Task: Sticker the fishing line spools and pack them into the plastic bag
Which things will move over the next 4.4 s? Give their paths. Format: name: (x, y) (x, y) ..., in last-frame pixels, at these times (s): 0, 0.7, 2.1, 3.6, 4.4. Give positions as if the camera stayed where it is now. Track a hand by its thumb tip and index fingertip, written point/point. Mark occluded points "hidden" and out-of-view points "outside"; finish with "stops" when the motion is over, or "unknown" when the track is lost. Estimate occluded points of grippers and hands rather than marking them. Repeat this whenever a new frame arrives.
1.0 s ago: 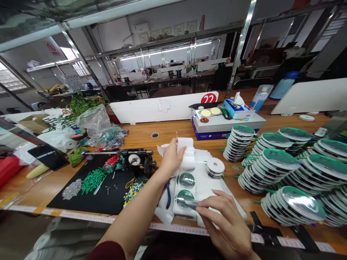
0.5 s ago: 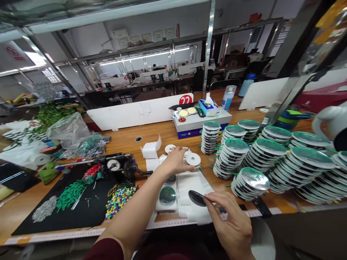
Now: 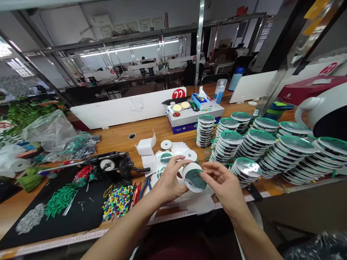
white fishing line spool: (191, 174) (182, 180) (180, 176) (252, 167) (252, 167)
round green sticker: (196, 180) (187, 177) (182, 174) (252, 165) (252, 165)
white sticker backing strip: (164, 170) (164, 170) (164, 170) (164, 170) (167, 182)
left hand: (190, 184)/(193, 162) (191, 196)/(187, 169) (182, 169)/(181, 168) (158, 177)/(161, 177) (159, 179)/(160, 187)
right hand: (201, 174)/(203, 166) (190, 173)/(193, 169) (187, 177)/(187, 172) (218, 180)/(220, 167) (174, 180)/(173, 175)

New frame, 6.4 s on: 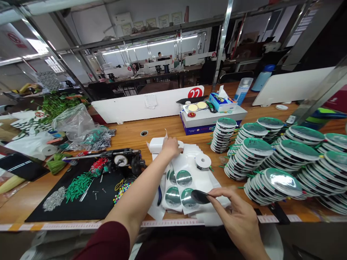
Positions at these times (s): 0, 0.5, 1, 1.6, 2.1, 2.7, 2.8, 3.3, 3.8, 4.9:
white fishing line spool: (179, 145) (189, 156) (196, 187) (193, 188) (193, 187) (191, 183) (192, 183) (272, 186) (287, 176) (287, 176)
round green sticker: (200, 196) (209, 185) (198, 187) (194, 187) (194, 187) (191, 182) (192, 181) (273, 183) (288, 175) (288, 175)
round green sticker: (184, 178) (184, 178) (184, 178) (184, 178) (184, 178) (184, 178) (184, 178) (184, 178) (184, 178) (185, 185)
round green sticker: (189, 198) (189, 198) (189, 198) (189, 198) (189, 198) (189, 198) (189, 198) (189, 198) (189, 198) (185, 204)
left hand: (183, 150)/(177, 145) (189, 167)/(188, 148) (202, 205)/(199, 176) (200, 207)/(196, 177) (200, 209)/(197, 178) (195, 189)/(191, 174) (195, 189)/(189, 174) (203, 177)/(202, 177) (180, 164)/(178, 162) (186, 170)/(184, 173)
right hand: (212, 197)/(212, 197) (215, 181)/(219, 178) (202, 183)/(206, 181) (200, 183)/(203, 182) (200, 184)/(202, 183) (202, 181)/(207, 170) (200, 182)/(203, 173) (285, 186)/(284, 179) (292, 178)/(291, 174) (192, 183)/(193, 173)

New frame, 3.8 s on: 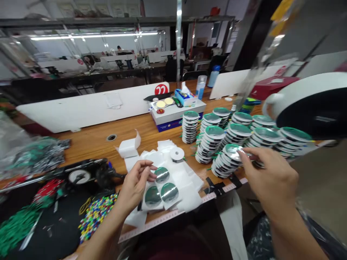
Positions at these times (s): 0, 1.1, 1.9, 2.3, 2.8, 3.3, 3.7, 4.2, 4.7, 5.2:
white fishing line spool: (177, 154) (177, 154) (177, 154) (177, 153) (179, 180) (179, 181) (179, 180) (179, 178) (240, 148) (238, 152)
round green sticker: (162, 175) (161, 186) (185, 190) (192, 184) (180, 179) (180, 180) (179, 178) (179, 176) (241, 145) (238, 150)
round green sticker: (169, 193) (163, 205) (161, 186) stops
white sticker backing strip: (162, 176) (158, 188) (151, 166) stops
left hand: (152, 166)/(152, 165) (159, 171)/(159, 174) (170, 157)/(164, 142) (177, 163)/(177, 146) (188, 196)/(182, 167) (188, 199)/(182, 170) (185, 188)/(182, 170) (176, 172)/(176, 170) (177, 164)/(173, 151) (149, 166)/(153, 163)
right hand: (237, 155)/(237, 152) (167, 182)/(167, 172) (193, 188)/(194, 186) (200, 180)/(201, 173) (184, 174)/(188, 166) (185, 174)/(188, 168) (186, 176)/(187, 168) (184, 182)/(185, 172) (248, 145)/(247, 143) (175, 182)/(179, 179)

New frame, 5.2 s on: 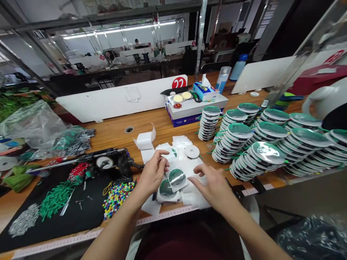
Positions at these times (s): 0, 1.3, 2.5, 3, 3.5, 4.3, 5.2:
white fishing line spool: (192, 152) (192, 152) (198, 169) (202, 175) (203, 176) (202, 167) (202, 172)
round green sticker: (177, 177) (199, 193) (208, 176) (205, 175) (204, 175) (202, 166) (205, 172)
white sticker backing strip: (172, 165) (186, 168) (187, 148) stops
left hand: (166, 157)/(169, 155) (185, 163)/(179, 153) (202, 181)/(200, 158) (208, 192)/(207, 165) (212, 195)/(208, 166) (204, 170)/(204, 155) (209, 188)/(205, 159)
right hand: (191, 175)/(195, 174) (204, 186)/(206, 188) (214, 170)/(214, 170) (210, 171)/(211, 171) (211, 171)/(211, 172) (210, 168)/(210, 161) (214, 167)/(213, 170)

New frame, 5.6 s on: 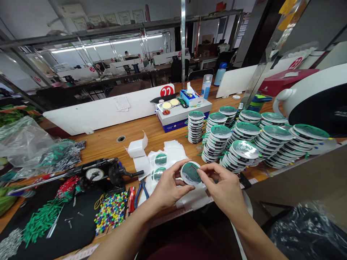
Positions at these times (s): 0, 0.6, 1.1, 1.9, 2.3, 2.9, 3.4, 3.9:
white fishing line spool: (191, 174) (189, 172) (209, 168) (243, 151) stops
round green sticker: (192, 173) (189, 171) (209, 167) (243, 150) stops
stack of green sticker sheets: (159, 171) (159, 171) (159, 171) (159, 171) (159, 171) (152, 177) (149, 178) (147, 179)
left hand: (196, 189)/(192, 163) (191, 174)/(190, 159) (194, 172)/(194, 155) (153, 184)/(156, 182) (158, 196)/(161, 187) (157, 193)/(160, 183) (153, 192)/(160, 182) (149, 193)/(157, 185)
right hand: (200, 170)/(200, 173) (198, 169)/(201, 159) (225, 164)/(218, 160) (175, 188)/(173, 180) (176, 179)/(177, 179) (164, 172)/(165, 167) (159, 173)/(160, 171) (157, 174)/(161, 174)

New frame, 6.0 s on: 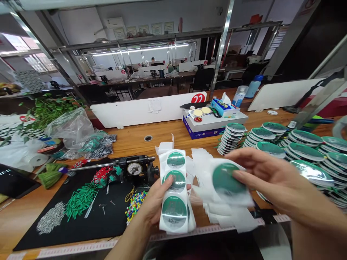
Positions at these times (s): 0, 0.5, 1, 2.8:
stack of green sticker sheets: (175, 187) (192, 194) (196, 179) (215, 110)
green sticker on white backing: (229, 181) (198, 162) hidden hidden
left hand: (176, 176)/(180, 175) (194, 186)/(193, 181) (194, 169)/(193, 166) (213, 102)/(210, 106)
right hand: (228, 169)/(221, 158) (201, 161)/(200, 152) (196, 178)/(192, 178) (236, 204)/(230, 192)

